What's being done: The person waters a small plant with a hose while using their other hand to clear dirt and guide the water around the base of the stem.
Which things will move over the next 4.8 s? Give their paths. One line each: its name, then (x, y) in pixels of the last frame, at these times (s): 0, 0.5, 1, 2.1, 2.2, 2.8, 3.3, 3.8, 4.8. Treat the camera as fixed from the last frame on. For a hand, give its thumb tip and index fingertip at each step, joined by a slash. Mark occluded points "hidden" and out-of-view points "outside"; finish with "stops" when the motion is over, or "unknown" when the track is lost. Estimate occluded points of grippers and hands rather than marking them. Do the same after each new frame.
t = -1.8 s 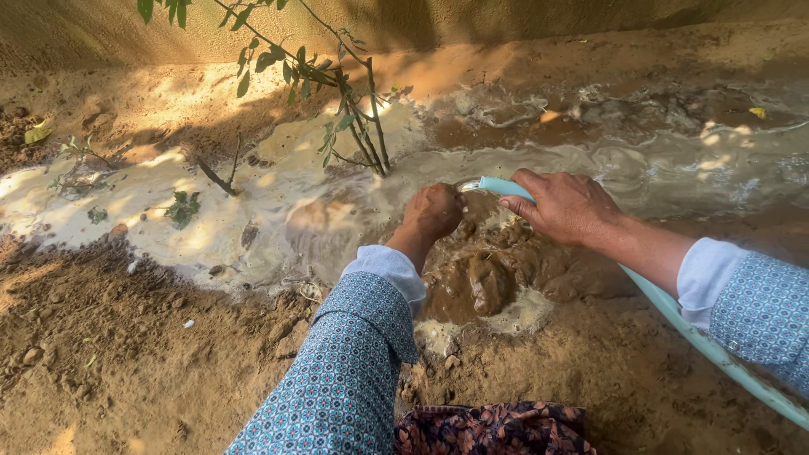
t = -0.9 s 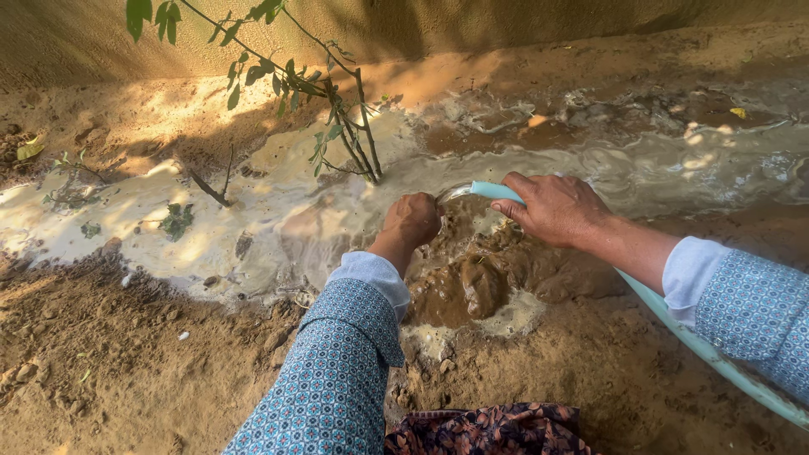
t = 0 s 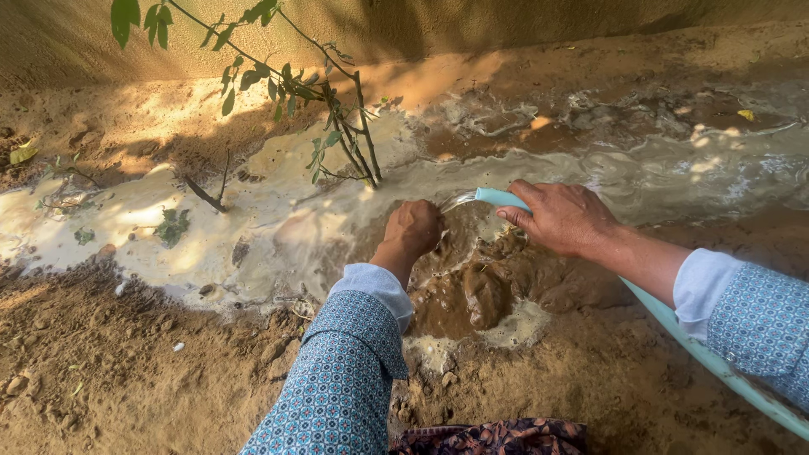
light blue garden hose: (647, 301) (665, 280) (640, 285) (609, 311) (616, 322) (484, 270) (400, 298) (437, 296) (430, 295)
left hand: (435, 218)/(434, 229) (438, 216)/(433, 214) (436, 214)/(440, 218) (511, 206)/(509, 182) (499, 209)/(497, 190) (409, 246)/(407, 249) (363, 232)/(363, 231) (341, 257)/(317, 234) (306, 278)/(308, 276)
right hand: (502, 214)/(514, 195) (551, 179)/(566, 166) (526, 196)/(537, 176) (525, 257)/(542, 221) (527, 258)/(543, 221) (489, 292)/(492, 292) (401, 314)/(406, 327) (448, 312)/(450, 317) (443, 320)/(440, 319)

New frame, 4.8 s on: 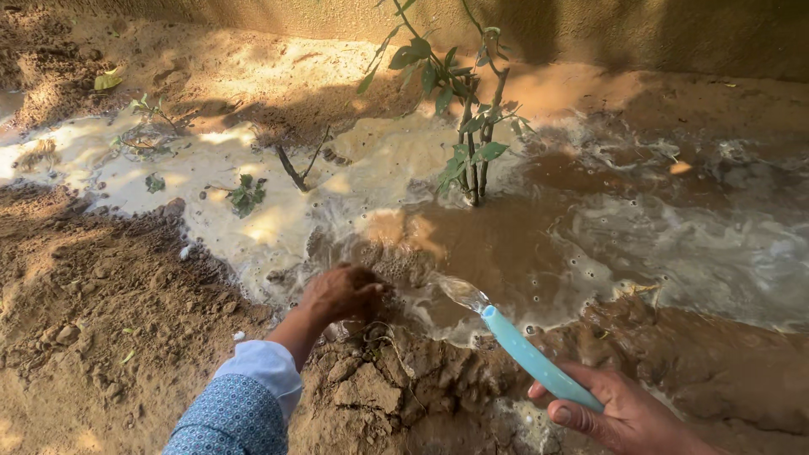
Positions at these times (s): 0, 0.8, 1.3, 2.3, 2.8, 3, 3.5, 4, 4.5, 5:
light blue garden hose: (537, 365) (545, 369) (573, 366) (676, 407) (662, 427) (644, 433) (723, 412) outside (684, 323) (636, 335)
left hand: (375, 290)/(374, 285) (351, 257)/(331, 237) (361, 294)/(346, 278) (510, 400)/(503, 332) (471, 348)/(466, 322) (467, 323)/(459, 327) (528, 293)/(528, 302) (608, 271)/(604, 266) (607, 260)/(609, 223) (593, 233)/(606, 203)
right hand: (559, 407)/(540, 394) (553, 403)/(543, 386) (588, 408)/(568, 393) (665, 450)/(626, 414) outside/(615, 430) outside/(598, 429) outside/(673, 410) outside/(774, 374) (689, 354)/(668, 347) (650, 376)/(630, 354)

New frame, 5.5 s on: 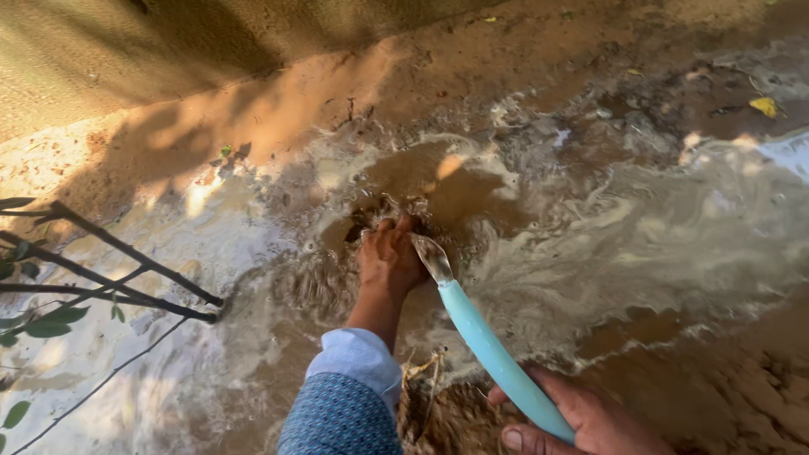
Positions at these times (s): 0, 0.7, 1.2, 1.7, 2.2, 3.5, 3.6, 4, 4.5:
light blue garden hose: (508, 374) (536, 404) outside outside (577, 390) (623, 422) outside outside outside
left hand: (421, 253)/(414, 225) (434, 271)/(420, 265) (484, 369)/(471, 337) (455, 333)/(460, 289) (494, 264)/(505, 201) (492, 278)/(486, 274) (493, 300)/(488, 293) (471, 378)/(471, 365) (384, 293)/(381, 243)
right hand: (509, 421)/(499, 392) outside/(519, 424) outside outside (580, 453)/(564, 417) outside outside outside outside

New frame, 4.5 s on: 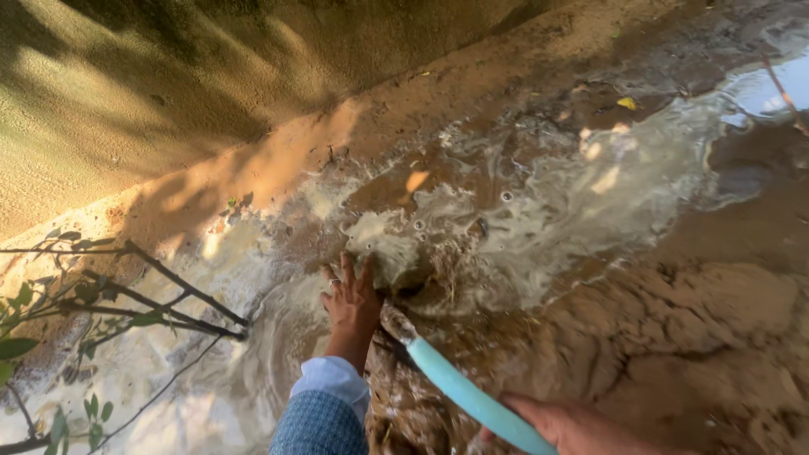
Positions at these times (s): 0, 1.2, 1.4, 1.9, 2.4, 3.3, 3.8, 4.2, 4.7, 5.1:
light blue garden hose: (478, 403) (515, 398) (527, 406) outside outside outside outside outside (609, 435) (583, 410)
left hand: (380, 294)/(371, 254) (386, 300)/(387, 296) (395, 324)/(394, 317) (390, 384)/(375, 371) (414, 409)/(391, 367) (350, 346)/(341, 350) (451, 319)/(447, 290) (443, 317)/(441, 317) (450, 337)/(448, 336) (441, 344)/(439, 341)
right hand: outside/(486, 430) (532, 450)/(524, 430) outside/(537, 440) outside outside outside outside outside outside outside/(577, 427)

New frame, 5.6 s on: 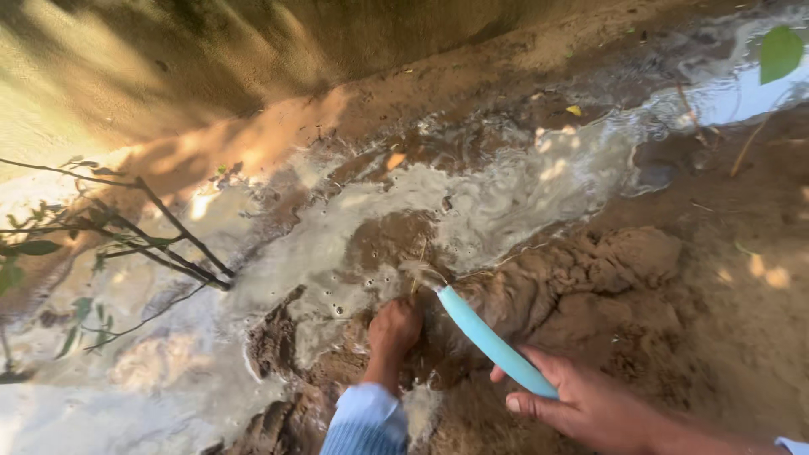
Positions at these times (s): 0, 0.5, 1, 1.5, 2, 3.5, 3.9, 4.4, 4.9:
light blue garden hose: (499, 351) (545, 340) (553, 332) (569, 341) (514, 361) (534, 368) (507, 387) (520, 388) (550, 369)
tangled yellow string: (412, 288) (412, 288) (412, 288) hidden hidden hidden (385, 285) (420, 262) (441, 272)
left hand: (410, 303)/(405, 310) (402, 278)/(402, 282) (444, 251)/(455, 256) (352, 314)/(369, 331) (426, 282)/(414, 264) (382, 357)/(377, 368) (389, 297)/(393, 296) (427, 246)/(428, 254) (445, 258)/(459, 252)
right hand: (513, 398)/(497, 376) (537, 375)/(528, 361) (538, 362)/(529, 344) (548, 368)/(538, 347) (499, 394)/(491, 371) (510, 396)/(500, 370) (501, 428)/(483, 398) (510, 426)/(491, 391) (533, 398)/(514, 367)

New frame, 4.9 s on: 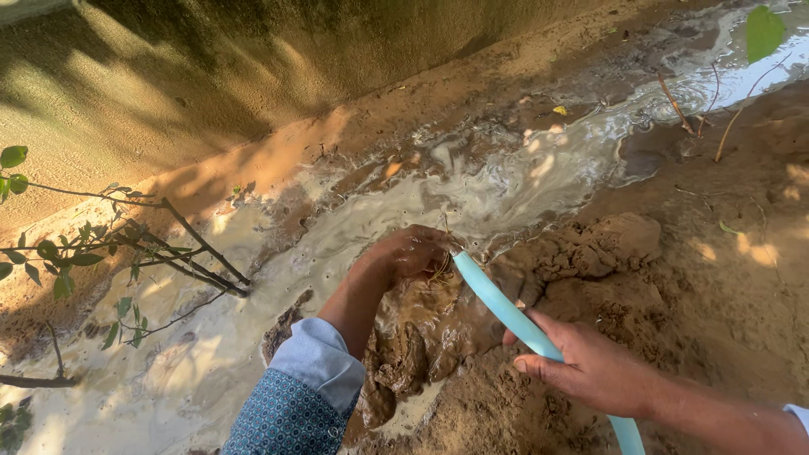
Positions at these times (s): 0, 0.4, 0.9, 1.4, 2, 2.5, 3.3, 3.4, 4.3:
light blue garden hose: (533, 337) (532, 346) (556, 332) (570, 330) (565, 326) (558, 329) (531, 326) (524, 339) (525, 338)
tangled yellow string: (439, 262) (455, 235) (458, 267) (477, 296) stops
left hand: (443, 251)/(456, 246) (451, 223)/(465, 229) (482, 253)/(480, 252) (440, 251)/(447, 260) (435, 281)/(434, 282) (443, 294)/(455, 290) (426, 266)/(421, 266) (428, 266)/(419, 271) (436, 284)/(421, 273)
right hand: (517, 361)/(504, 339) (517, 373)/(508, 354) (532, 356)/(522, 338) (542, 350)/(532, 330) (541, 347)/(532, 328) (537, 349)/(527, 331) (535, 363)/(528, 352) (529, 382)/(522, 372) (533, 380)/(526, 368)

